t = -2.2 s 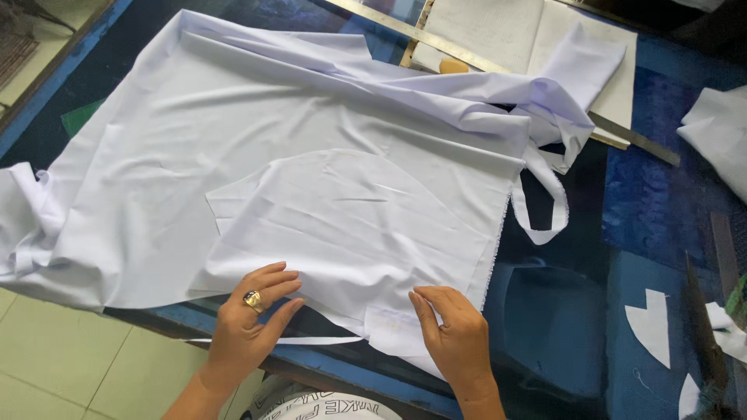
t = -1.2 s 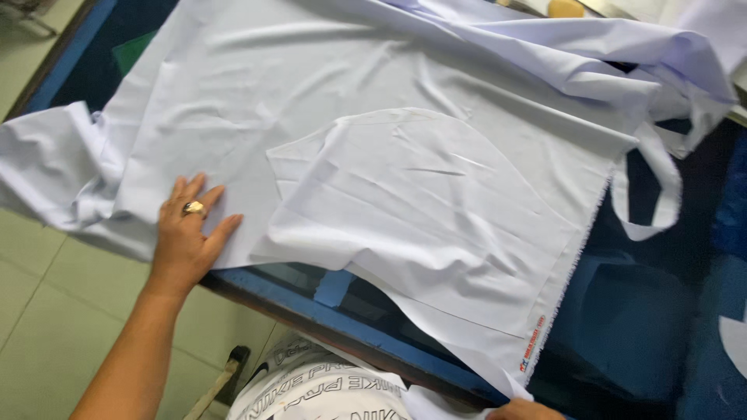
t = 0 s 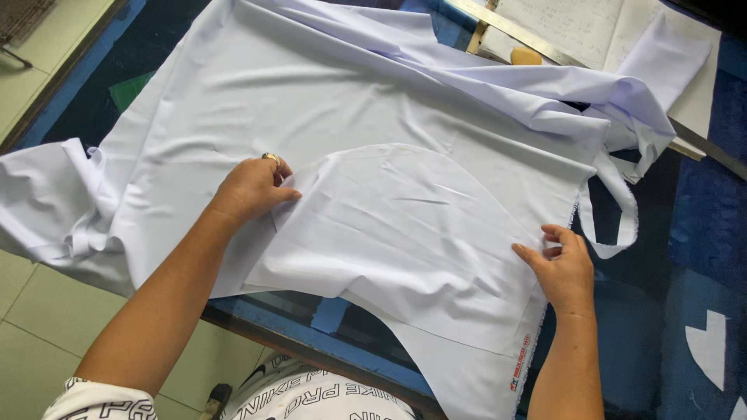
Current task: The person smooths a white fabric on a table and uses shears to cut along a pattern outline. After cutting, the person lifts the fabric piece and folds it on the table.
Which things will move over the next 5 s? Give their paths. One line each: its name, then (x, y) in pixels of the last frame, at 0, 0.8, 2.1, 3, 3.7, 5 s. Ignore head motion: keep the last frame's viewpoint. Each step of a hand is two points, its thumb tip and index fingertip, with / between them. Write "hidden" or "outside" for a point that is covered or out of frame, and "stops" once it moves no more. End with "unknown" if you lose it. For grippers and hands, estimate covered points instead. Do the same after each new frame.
white sleeve-shaped fabric piece: (394, 238) (405, 224) (386, 230) (388, 234) stops
left hand: (297, 203)/(290, 184) (287, 239)/(280, 214) (269, 186)/(254, 149) (285, 164)/(282, 132) (309, 86)/(311, 71) (289, 165)/(299, 143)
right hand: (519, 253)/(546, 238) (496, 334)/(541, 309) (506, 310)/(546, 293) (524, 285)/(551, 272) (566, 223)/(571, 207) (525, 276)/(535, 286)

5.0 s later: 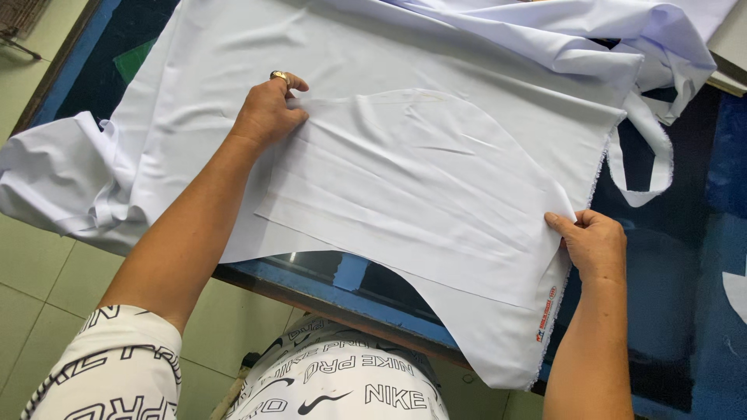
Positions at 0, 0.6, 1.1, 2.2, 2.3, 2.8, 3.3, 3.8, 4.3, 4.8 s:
left hand: (298, 120)/(306, 97) (303, 117)/(301, 84) (297, 116)/(294, 83) (295, 114)/(284, 78) (296, 119)/(280, 80) (292, 170)/(267, 117) (279, 198)/(262, 147) (278, 198)/(266, 150) (285, 172)/(262, 130) (384, 200)/(378, 157)
right hand: (549, 223)/(560, 234) (556, 219)/(573, 236) (614, 196)/(590, 212) (586, 221)/(596, 209) (561, 213)/(576, 202) (531, 244)/(538, 233) (529, 300)/(539, 310) (529, 305)/(533, 311) (531, 271)/(559, 262) (475, 226)/(519, 203)

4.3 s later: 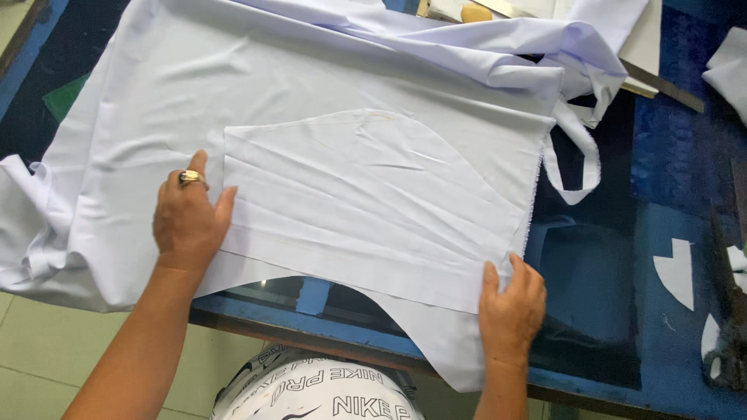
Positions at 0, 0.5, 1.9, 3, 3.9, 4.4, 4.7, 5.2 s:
large white fabric sheet: (317, 103) (317, 103) (317, 103) (313, 102) (303, 109) (320, 108) stops
left hand: (237, 201)/(210, 162) (340, 219)/(331, 178) (187, 260)/(181, 236) (176, 185)/(175, 166) outside (237, 221)/(242, 185) (250, 236)/(235, 183) (304, 204)/(298, 163)
right hand: (486, 273)/(510, 262) (430, 236)/(469, 210) (425, 216)/(463, 182) (249, 224)/(229, 215) (240, 291)/(243, 270) (465, 289)/(503, 271) (450, 294)/(497, 271) (406, 258)/(451, 230)

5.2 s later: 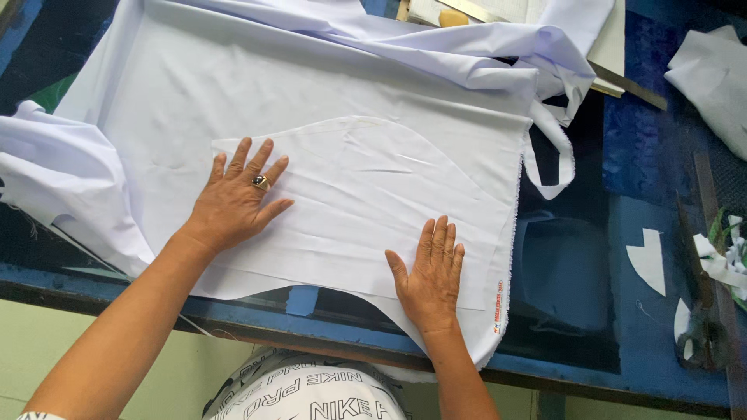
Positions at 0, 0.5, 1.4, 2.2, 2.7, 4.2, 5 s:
left hand: (288, 207)/(281, 166) (263, 196)/(263, 177) (226, 168)/(222, 162) (244, 168)/(239, 164) (226, 165)/(223, 162) (228, 153)/(227, 141) (223, 153)/(229, 134)
right hand: (391, 258)/(434, 229) (429, 235)/(458, 214) (493, 225)/(493, 218) (497, 220)/(493, 215) (494, 221)/(488, 215) (496, 215)/(507, 200) (494, 214)/(501, 213)

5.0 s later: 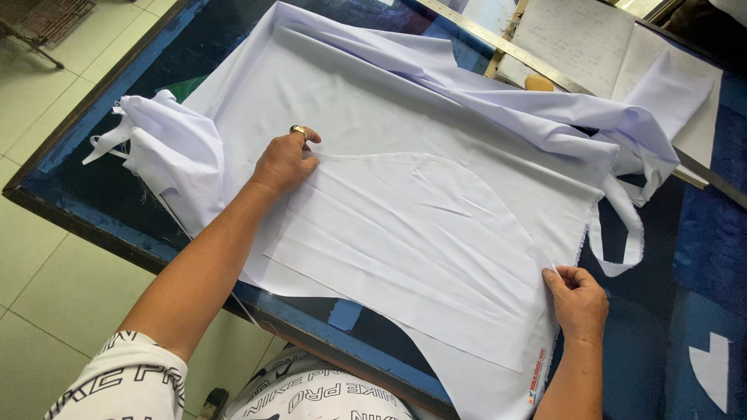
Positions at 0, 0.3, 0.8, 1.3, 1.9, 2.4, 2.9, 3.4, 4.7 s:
left hand: (310, 165)/(318, 149) (307, 166)/(313, 140) (310, 175)/(321, 166) (315, 186)/(318, 167) (301, 214)/(307, 194) (308, 234)/(311, 230) (331, 226)/(324, 224) (361, 218)/(356, 183) (361, 218)/(355, 181)
right hand: (549, 277)/(556, 277) (549, 277)/(559, 275) (555, 273)/(562, 273) (553, 274)/(561, 272) (552, 275)/(561, 272) (552, 276)/(561, 271) (552, 278)/(563, 272) (589, 292)/(594, 287) (582, 297)/(587, 293)

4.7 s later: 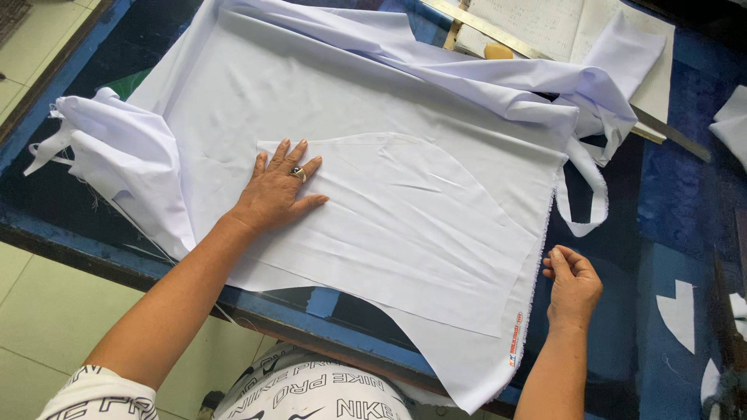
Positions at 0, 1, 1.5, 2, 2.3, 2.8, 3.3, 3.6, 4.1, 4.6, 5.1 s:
left hand: (328, 202)/(320, 165) (308, 201)/(301, 163) stops
right hand: (553, 258)/(557, 254) (456, 268)/(488, 243) stops

